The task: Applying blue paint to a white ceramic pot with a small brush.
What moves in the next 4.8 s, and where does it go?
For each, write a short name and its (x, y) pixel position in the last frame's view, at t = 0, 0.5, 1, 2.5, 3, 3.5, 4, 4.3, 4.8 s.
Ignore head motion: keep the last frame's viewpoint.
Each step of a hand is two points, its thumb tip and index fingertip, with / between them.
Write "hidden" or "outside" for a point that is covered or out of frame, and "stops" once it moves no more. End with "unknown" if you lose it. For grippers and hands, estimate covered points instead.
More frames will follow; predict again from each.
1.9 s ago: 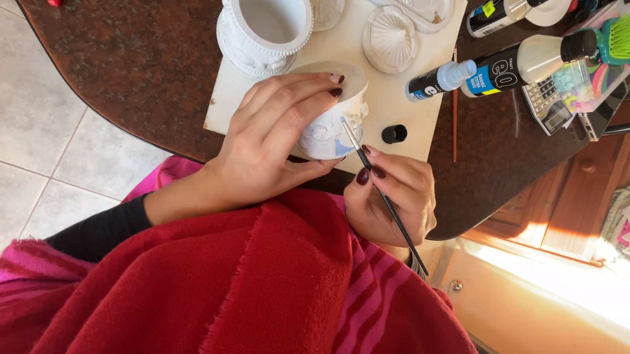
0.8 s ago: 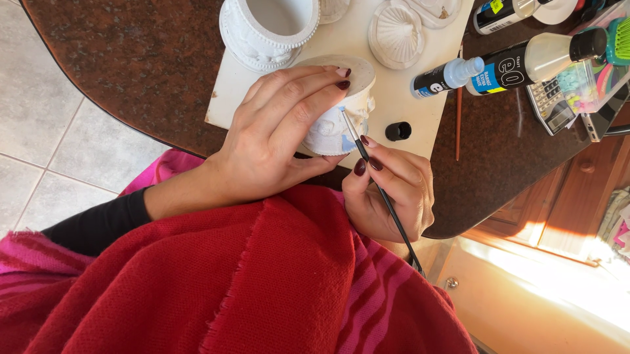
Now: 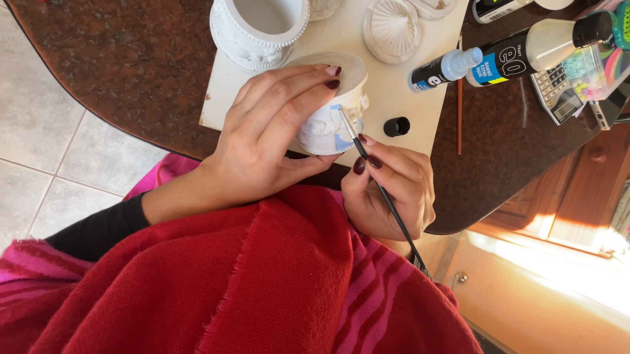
thin black-handled paintbrush: (383, 191) (387, 195) (388, 189) (403, 173) (462, 157) (446, 157) stops
left hand: (333, 147)/(331, 87) (334, 150)/(332, 90) (334, 148)/(331, 91) (335, 143)/(332, 90) (329, 153)/(335, 98) (326, 158)/(332, 103) stops
right hand: (366, 151)/(377, 158) (367, 150)/(379, 159) (367, 150)/(381, 157) (382, 152)/(398, 155) (401, 142)/(416, 139) (389, 135)/(405, 137) stops

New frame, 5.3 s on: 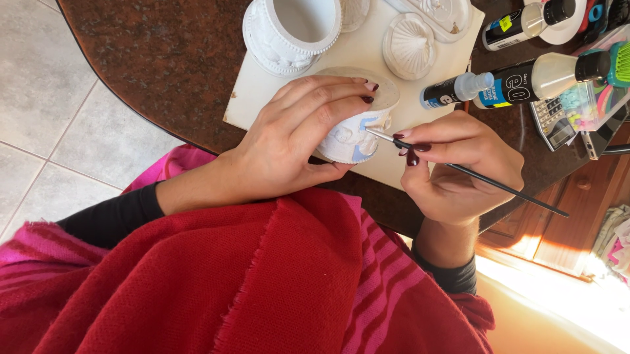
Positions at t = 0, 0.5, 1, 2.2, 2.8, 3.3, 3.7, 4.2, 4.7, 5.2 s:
thin black-handled paintbrush: (465, 171) (466, 171) (465, 172) (467, 173) (484, 174) (492, 138) (493, 141) (501, 125) (494, 82) (488, 82)
left hand: (347, 160)/(365, 105) (347, 159)/(365, 105) (347, 160)/(366, 104) (348, 160)/(366, 106) (346, 158)/(368, 103) (349, 163)/(372, 107) (343, 157)/(373, 97) (356, 162)/(384, 107) (355, 162)/(383, 76) (352, 161)/(378, 78)
right hand: (409, 145)/(428, 149) (409, 146)/(428, 148) (407, 145)/(425, 149) (410, 145)/(427, 150) (428, 146)/(446, 148) (457, 131)/(454, 134) (450, 134)/(449, 134) (512, 133)/(503, 119) (425, 113)/(423, 112) (414, 115)/(412, 114)

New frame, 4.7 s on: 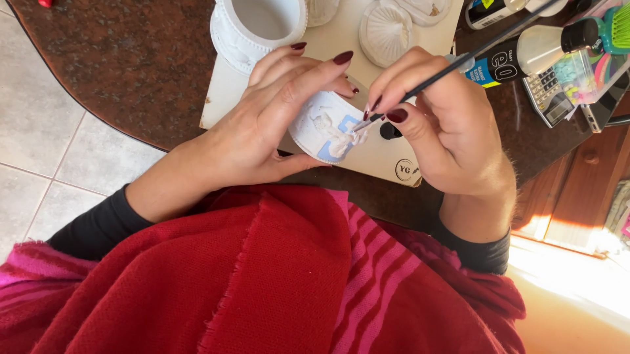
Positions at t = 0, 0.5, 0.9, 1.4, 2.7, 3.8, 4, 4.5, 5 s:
thin black-handled paintbrush: (453, 66) (448, 67) (453, 68) (458, 68) (481, 175) (431, 184) (432, 185) (427, 184) (438, 184)
right hand: (388, 104)/(387, 104) (379, 107)/(378, 106) (378, 107)/(378, 108) (378, 109)/(380, 108) (444, 161)/(451, 154) (404, 161)/(413, 154) (404, 161)/(413, 154) (402, 159)/(411, 152) (407, 158)/(415, 151)

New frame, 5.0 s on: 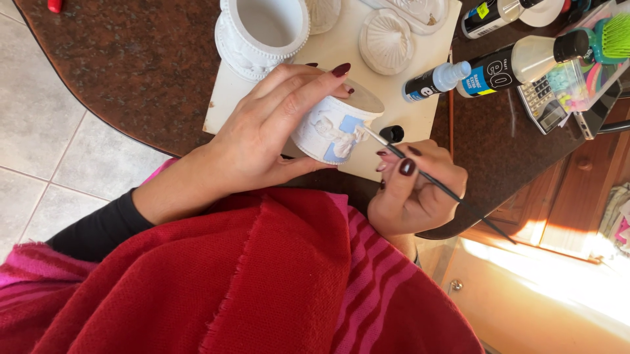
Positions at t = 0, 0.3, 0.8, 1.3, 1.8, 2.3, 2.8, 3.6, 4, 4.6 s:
white embossed ceramic pot with blue paint: (336, 121) (334, 119) (334, 119) (343, 138) (338, 130) (342, 126) (337, 118) (342, 114) stops
thin black-handled paintbrush: (438, 184) (434, 183) (469, 190) (398, 141) (508, 167) (450, 132) (490, 172) (404, 179) stops
left hand: (331, 160)/(334, 77) (331, 160)/(336, 75) (332, 163)/(341, 79) (333, 172)/(346, 84) (324, 166)/(341, 103) (331, 160)/(349, 102) (330, 152)/(339, 90) (337, 150)/(343, 95) stops
right hand: (407, 158)/(415, 151) (410, 158)/(418, 151) (443, 164)/(454, 154) (349, 165)/(386, 116) (486, 152)/(472, 141) (424, 124)/(414, 128) (479, 164)/(476, 155) (385, 157)/(395, 158) stops

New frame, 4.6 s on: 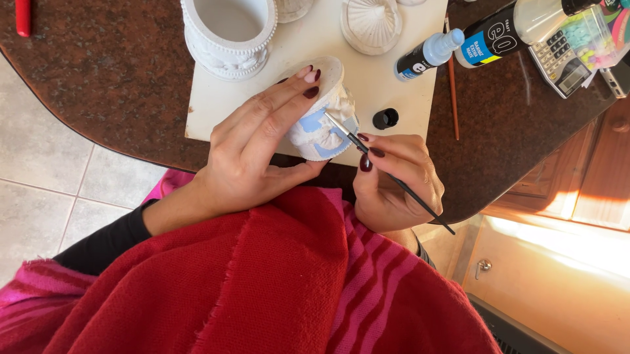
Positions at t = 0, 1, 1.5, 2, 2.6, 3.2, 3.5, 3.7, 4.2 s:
thin black-handled paintbrush: (388, 172) (399, 173) (401, 175) (402, 182) (396, 190) (399, 185) (395, 187) (395, 189) (392, 192)
left hand: (319, 151)/(310, 93) (326, 151)/(314, 100) (328, 153)/(313, 103) (326, 154)/(314, 102) (323, 154)/(317, 103) (320, 159)/(317, 106) (322, 158)/(318, 106) (323, 157)/(319, 106) (327, 155)/(321, 100)
right hand: (368, 151)/(378, 151) (377, 148)/(387, 150) (376, 150)/(386, 151) (376, 156)/(388, 160) (370, 161)/(382, 169) (375, 155)/(385, 160) (371, 157)/(383, 164) (371, 159)/(382, 166) (367, 161)/(377, 170)

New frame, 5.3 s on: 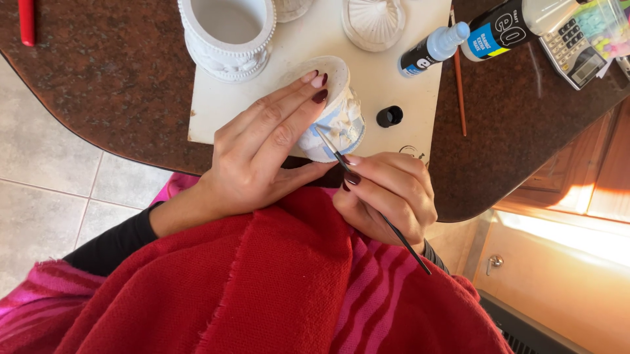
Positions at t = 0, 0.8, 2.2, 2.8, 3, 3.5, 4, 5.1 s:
white embossed ceramic pot with blue paint: (326, 110) (324, 112) (322, 118) (323, 118) (323, 118) (323, 117) (312, 109) (317, 137)
thin black-handled paintbrush: (372, 200) (383, 206) (447, 168) (453, 175) (438, 176) (436, 182) (454, 188) (403, 144)
left hand: (332, 151)/(319, 94) (330, 152)/(317, 96) (323, 167)/(323, 117) (325, 168)/(325, 115) (325, 166)/(324, 115) (325, 167)/(325, 116) (325, 159)/(279, 103) (321, 181)/(285, 36)
right hand: (354, 167)/(359, 176) (358, 167)/(368, 179) (383, 152)/(409, 133) (389, 151)/(423, 137) (378, 159)/(405, 144) (384, 160)/(409, 144) (463, 152)/(470, 125) (338, 174)/(386, 77)

